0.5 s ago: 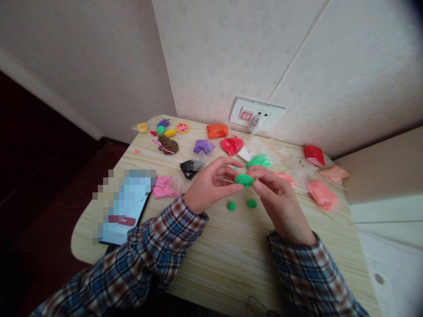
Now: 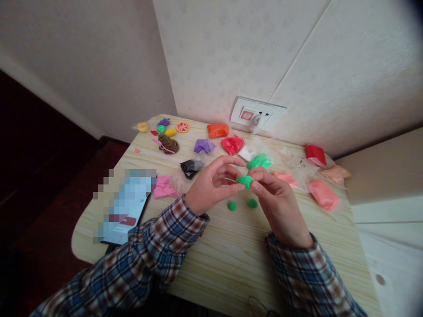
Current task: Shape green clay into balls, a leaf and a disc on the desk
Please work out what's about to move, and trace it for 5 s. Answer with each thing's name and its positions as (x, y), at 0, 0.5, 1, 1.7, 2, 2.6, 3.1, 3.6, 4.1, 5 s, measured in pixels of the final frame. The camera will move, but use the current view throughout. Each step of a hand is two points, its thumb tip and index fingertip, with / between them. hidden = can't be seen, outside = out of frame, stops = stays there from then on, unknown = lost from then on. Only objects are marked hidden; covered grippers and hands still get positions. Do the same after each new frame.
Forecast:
flattened green clay piece: (244, 181) (244, 178) (244, 180) (245, 182) (244, 183) (246, 181) (245, 184) (245, 185) (240, 190) (243, 182)

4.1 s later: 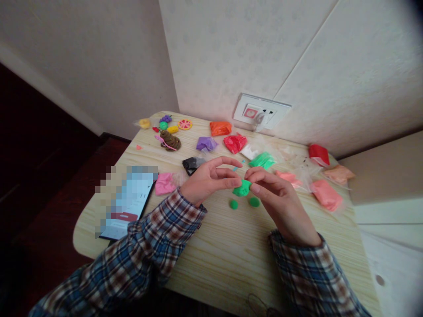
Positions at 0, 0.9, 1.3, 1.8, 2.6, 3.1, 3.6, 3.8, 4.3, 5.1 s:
flattened green clay piece: (243, 188) (245, 180) (245, 184) (244, 182) (245, 183) (241, 187) (242, 188) (241, 190) (246, 183) (241, 178)
left hand: (246, 183)/(241, 167) (247, 180)/(244, 162) (248, 181)/(245, 167) (244, 183)/(241, 165) (243, 186)/(240, 161) (244, 189)/(242, 168) (245, 186)/(242, 165) (244, 187)/(240, 167) (237, 168)/(248, 171) (240, 178)/(240, 172)
right hand: (249, 185)/(248, 189) (248, 184)/(244, 184) (249, 183)/(248, 189) (250, 185)/(246, 186) (247, 187)/(247, 188) (246, 189)/(245, 188) (246, 187)/(246, 190) (245, 189)/(245, 190) (250, 184)/(251, 185) (241, 183)/(241, 193)

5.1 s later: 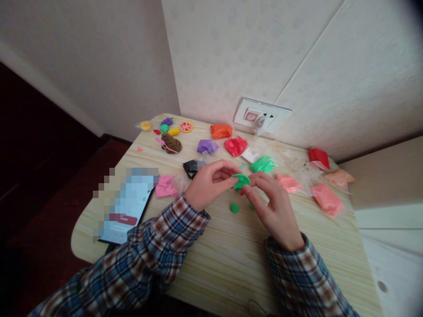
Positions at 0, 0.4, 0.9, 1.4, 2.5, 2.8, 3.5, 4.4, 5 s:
right hand: (242, 187)/(242, 196) (243, 186)/(243, 200) (240, 186)/(238, 202) (238, 187)/(240, 203) (244, 185)/(251, 205) (243, 187)/(250, 204) (247, 186)/(254, 205) stops

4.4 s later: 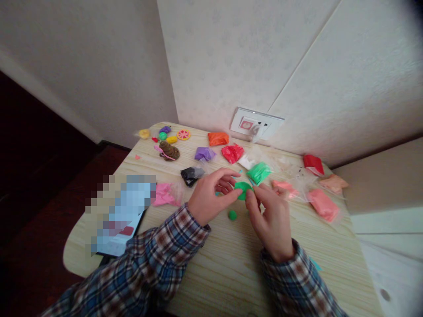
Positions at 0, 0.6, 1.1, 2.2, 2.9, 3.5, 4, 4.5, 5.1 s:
left hand: (241, 191)/(243, 178) (239, 190)/(242, 182) (239, 188)/(238, 189) (238, 191)/(244, 186) (237, 187)/(237, 187) (239, 176)/(239, 181) (238, 186)/(234, 174) (242, 190)/(240, 176) (242, 190)/(242, 174)
right hand: (247, 192)/(252, 212) (247, 192)/(252, 212) (245, 191)/(253, 209) (242, 191)/(247, 207) (240, 192)/(248, 208) (252, 187)/(245, 185) (253, 188)/(243, 181) (250, 187)/(244, 193) (262, 191)/(261, 193)

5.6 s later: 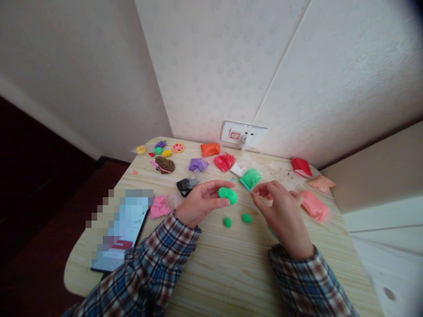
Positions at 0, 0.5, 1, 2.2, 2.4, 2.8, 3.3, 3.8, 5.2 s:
flattened green clay piece: (228, 195) (231, 197) (233, 199) (229, 201) (230, 202) (232, 203) (232, 203) (233, 203) (220, 211)
thin teal sculpting tool: (250, 190) (270, 193) (257, 195) (260, 209) (262, 206) (254, 192) (255, 192) (260, 191) hidden
left hand: (234, 203)/(233, 187) (236, 203)/(236, 194) (236, 204)/(237, 194) (237, 208)/(237, 190) (238, 212)/(237, 191) (239, 212)/(237, 192) (237, 212)/(238, 193) (237, 210)/(236, 194) (213, 178)/(249, 188)
right hand: (252, 192)/(253, 196) (268, 185)/(272, 195) (262, 189)/(262, 192) (257, 185)/(252, 204) (264, 182)/(255, 197) (263, 183)/(254, 195) (262, 184)/(254, 191) (273, 181)/(264, 191) (225, 213)/(219, 208)

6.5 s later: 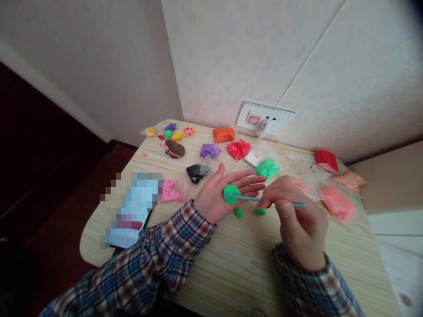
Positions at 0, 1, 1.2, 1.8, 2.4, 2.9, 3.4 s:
flattened green clay piece: (231, 194) (149, 198) (131, 202) (223, 158) hidden hidden hidden
thin teal sculpting tool: (268, 201) (287, 197) (283, 201) (398, 167) hidden hidden hidden
left hand: (224, 165)/(257, 172) (143, 178)/(153, 174) (118, 188)/(119, 185) (210, 126)/(229, 106) unknown
right hand: (278, 199)/(259, 213) (343, 190)/(312, 206) (336, 191)/(302, 206) outside/(412, 171) unknown

